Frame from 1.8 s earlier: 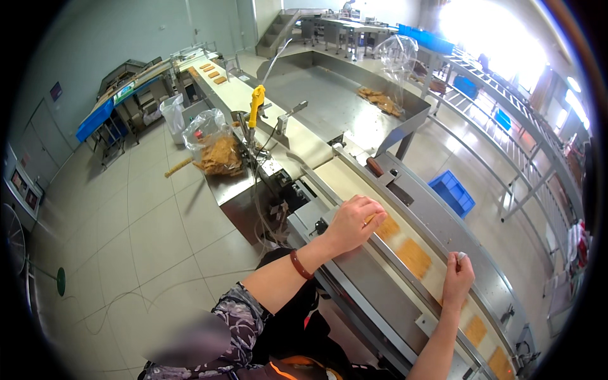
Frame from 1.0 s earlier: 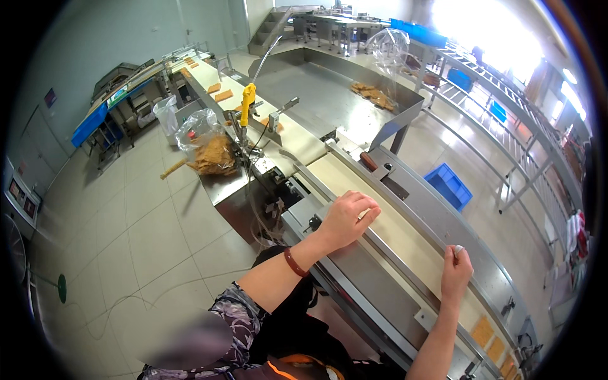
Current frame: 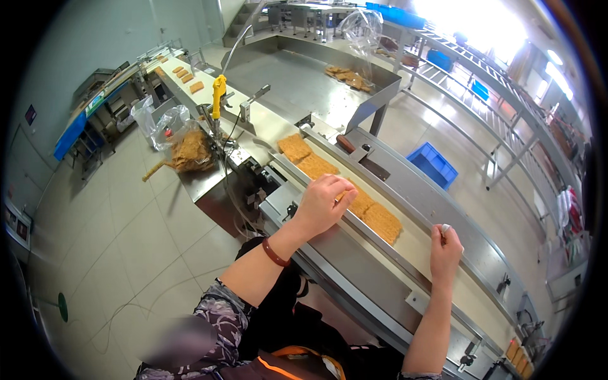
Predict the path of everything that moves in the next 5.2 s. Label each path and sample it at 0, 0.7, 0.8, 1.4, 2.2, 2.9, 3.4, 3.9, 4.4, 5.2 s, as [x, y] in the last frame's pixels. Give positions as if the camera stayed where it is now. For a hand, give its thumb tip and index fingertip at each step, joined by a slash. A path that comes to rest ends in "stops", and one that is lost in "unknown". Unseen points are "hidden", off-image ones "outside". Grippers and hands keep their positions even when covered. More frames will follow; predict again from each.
square golden cracker: hidden hidden hidden hidden hidden hidden hidden [205, 97] [331, 173] [434, 222]
left hand: [355, 194]/[350, 190] [355, 193]/[351, 191] [355, 194]/[352, 192] [358, 194]/[354, 193] [357, 195]/[353, 191] [357, 194]/[353, 192] [357, 195]/[352, 194] [354, 194]/[351, 191] [329, 179]/[316, 163] [387, 226]/[388, 211]
right hand: [436, 229]/[436, 231] [436, 228]/[436, 231] [437, 229]/[436, 232] [438, 229]/[437, 233] [438, 229]/[436, 233] [436, 229]/[436, 232] [436, 230]/[435, 232] [436, 230]/[435, 231] [424, 234]/[427, 238] [459, 227]/[465, 216]

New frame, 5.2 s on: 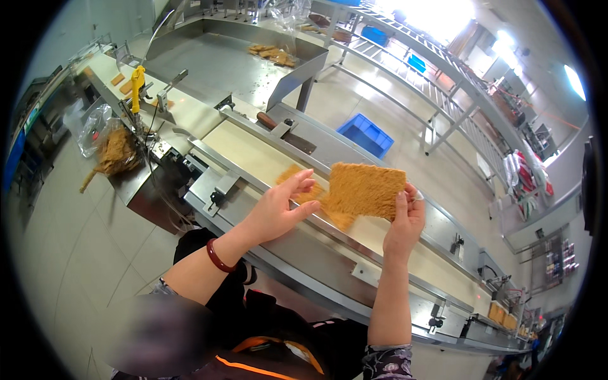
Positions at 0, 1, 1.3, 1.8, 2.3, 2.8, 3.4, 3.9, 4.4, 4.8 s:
square golden cracker: [366, 191] [263, 153] [250, 149] [325, 203] [325, 203] hidden hidden hidden hidden hidden
square golden cracker: hidden hidden hidden hidden hidden hidden hidden [241, 146] [339, 207] [362, 218]
left hand: [316, 200]/[316, 185] [250, 148]/[248, 138] [240, 145]/[237, 134] [263, 164]/[261, 159] [271, 162]/[265, 163] [272, 164]/[268, 163] [273, 165]/[270, 164] [272, 166]/[267, 164] [302, 212]/[303, 193] [320, 235]/[326, 213]
right hand: [397, 193]/[402, 182] [375, 199]/[375, 201] [370, 199]/[371, 202] stops

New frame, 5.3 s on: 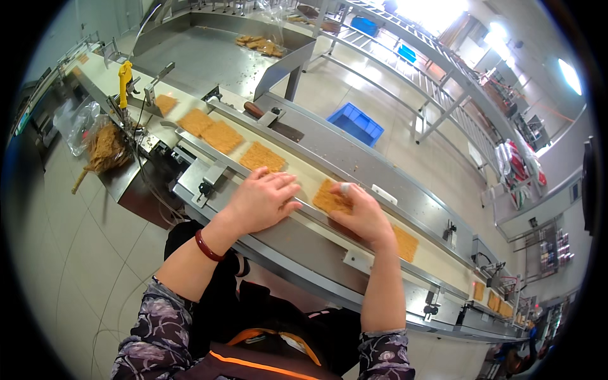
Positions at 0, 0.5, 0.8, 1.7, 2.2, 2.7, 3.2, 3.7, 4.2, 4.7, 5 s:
square golden cracker: [332, 198] [351, 212] hidden hidden hidden hidden hidden hidden hidden hidden hidden
left hand: [296, 206]/[296, 188] [293, 186]/[291, 174] [291, 178]/[288, 170] [286, 175]/[283, 169] stops
right hand: [337, 208]/[337, 189] [365, 188]/[364, 182] [365, 189]/[364, 185] [362, 189]/[361, 186] stops

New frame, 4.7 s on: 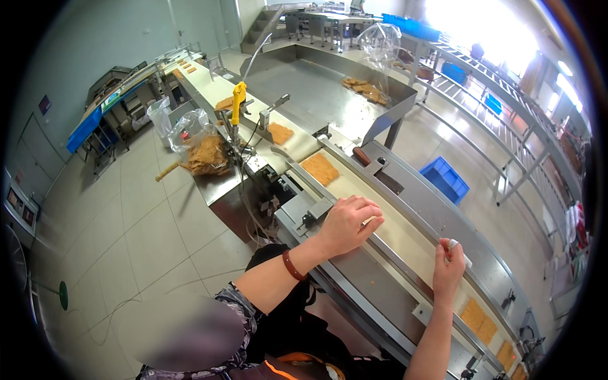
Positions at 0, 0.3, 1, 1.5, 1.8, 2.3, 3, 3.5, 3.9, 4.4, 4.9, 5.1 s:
square golden cracker: hidden hidden hidden hidden hidden hidden [274, 130] [274, 130] [379, 212] [416, 246] [408, 253] [447, 270]
left hand: [380, 221]/[377, 217] [380, 221]/[376, 216] [360, 205]/[349, 193] [376, 226]/[366, 220] [381, 225]/[374, 220] [383, 223]/[375, 220] [381, 220]/[374, 218] [376, 217]/[369, 210] [369, 211]/[355, 193] [401, 250]/[408, 235] [399, 257]/[397, 246] [396, 250]/[394, 240]
right hand: [441, 246]/[441, 244] [441, 246]/[441, 244] [440, 246]/[439, 244] [440, 245]/[439, 245] [440, 246]/[438, 245] [441, 246]/[441, 245] [440, 247]/[440, 244] [439, 247]/[438, 245] [438, 246]/[439, 245] [412, 254]/[422, 237] [412, 251]/[410, 237] [420, 248]/[420, 237]

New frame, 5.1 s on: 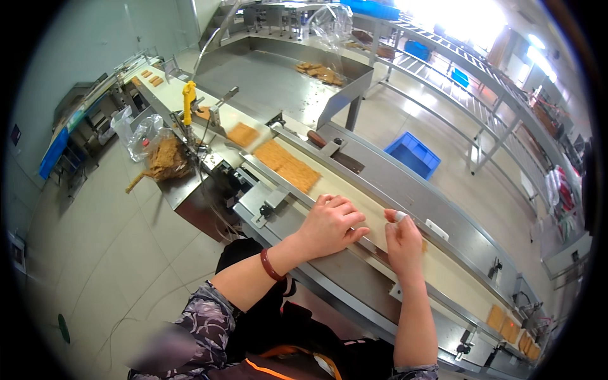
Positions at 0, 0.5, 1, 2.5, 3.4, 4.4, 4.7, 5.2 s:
square golden cracker: hidden hidden hidden hidden [292, 163] [379, 231] hidden hidden
left hand: [363, 231]/[359, 221] [349, 205]/[344, 203] [348, 204]/[343, 204] [345, 206]/[341, 205] [327, 190]/[322, 187] [350, 227]/[342, 211] [355, 232]/[350, 215] [342, 206]/[334, 193]
right hand: [389, 226]/[387, 214] [402, 223]/[402, 215] [404, 222]/[403, 214] [403, 222]/[402, 214] [398, 223]/[400, 212] [393, 224]/[390, 219] [406, 223]/[406, 222] [405, 221]/[405, 219]

